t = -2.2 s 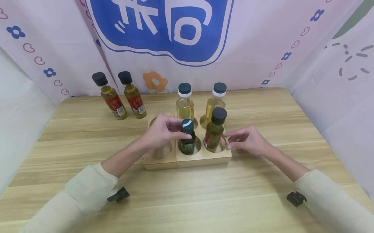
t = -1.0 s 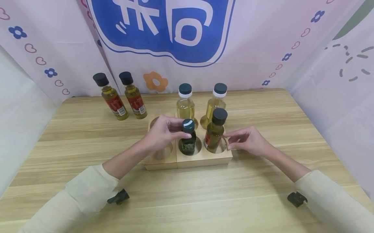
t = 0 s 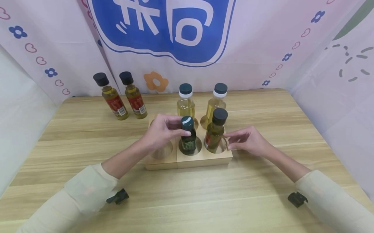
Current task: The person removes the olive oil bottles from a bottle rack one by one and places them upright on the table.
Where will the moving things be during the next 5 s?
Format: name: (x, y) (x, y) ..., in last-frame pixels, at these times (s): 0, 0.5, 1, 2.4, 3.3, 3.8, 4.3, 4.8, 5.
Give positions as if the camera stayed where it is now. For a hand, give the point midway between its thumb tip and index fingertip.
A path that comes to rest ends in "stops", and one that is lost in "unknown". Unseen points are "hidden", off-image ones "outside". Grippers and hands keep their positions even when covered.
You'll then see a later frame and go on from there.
small dark green olive oil bottle: (188, 137) (188, 135) (188, 131) (179, 125) (170, 120) (166, 117) (164, 113) (162, 108) (161, 106)
left hand: (185, 128) (185, 126) (184, 122) (174, 113) (165, 106) (160, 103) (158, 99) (156, 94) (156, 93)

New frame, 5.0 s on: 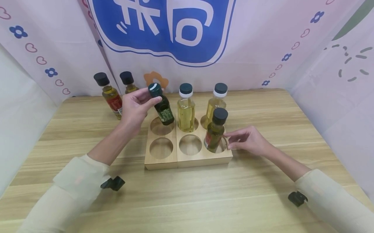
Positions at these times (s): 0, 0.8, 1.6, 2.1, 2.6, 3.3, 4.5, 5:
small dark green olive oil bottle: (162, 106) (163, 99) (161, 93) (160, 93) (160, 94) (159, 97) stops
left hand: (156, 92) (153, 87) stops

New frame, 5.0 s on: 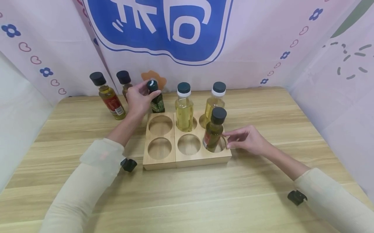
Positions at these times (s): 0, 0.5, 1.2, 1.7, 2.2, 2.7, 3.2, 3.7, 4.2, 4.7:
small dark green olive oil bottle: (156, 98) (154, 86) stops
left hand: (151, 85) (148, 82) (155, 83) (169, 92) (178, 94) (183, 94) stops

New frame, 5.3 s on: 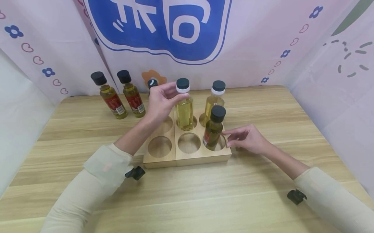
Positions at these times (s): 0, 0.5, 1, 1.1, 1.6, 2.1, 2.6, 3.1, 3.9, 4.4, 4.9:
tall clear bottle of yellow oil: (184, 106) (184, 104) (185, 104) (185, 104) (185, 103) (184, 101) (183, 97) (182, 93) (181, 87) (179, 83) (177, 81)
left hand: (182, 90) (182, 88) (183, 86) (183, 86) (182, 84) (181, 81) (181, 75) (179, 71) (177, 65) (174, 62) (172, 61)

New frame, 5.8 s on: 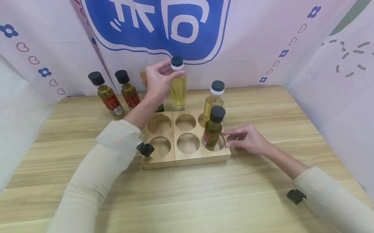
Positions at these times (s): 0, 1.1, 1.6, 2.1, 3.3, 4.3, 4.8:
left hand: (175, 66) (175, 68) (176, 69) (175, 69) (165, 76) (154, 114) (148, 122)

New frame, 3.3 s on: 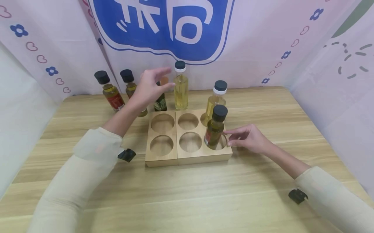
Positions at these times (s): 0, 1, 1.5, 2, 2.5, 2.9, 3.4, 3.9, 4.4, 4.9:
left hand: (168, 76) (158, 113) (151, 121) stops
right hand: (221, 139) (221, 139) (221, 139) (221, 140) (221, 139) (221, 139) (221, 139) (224, 128) (226, 121) (222, 118)

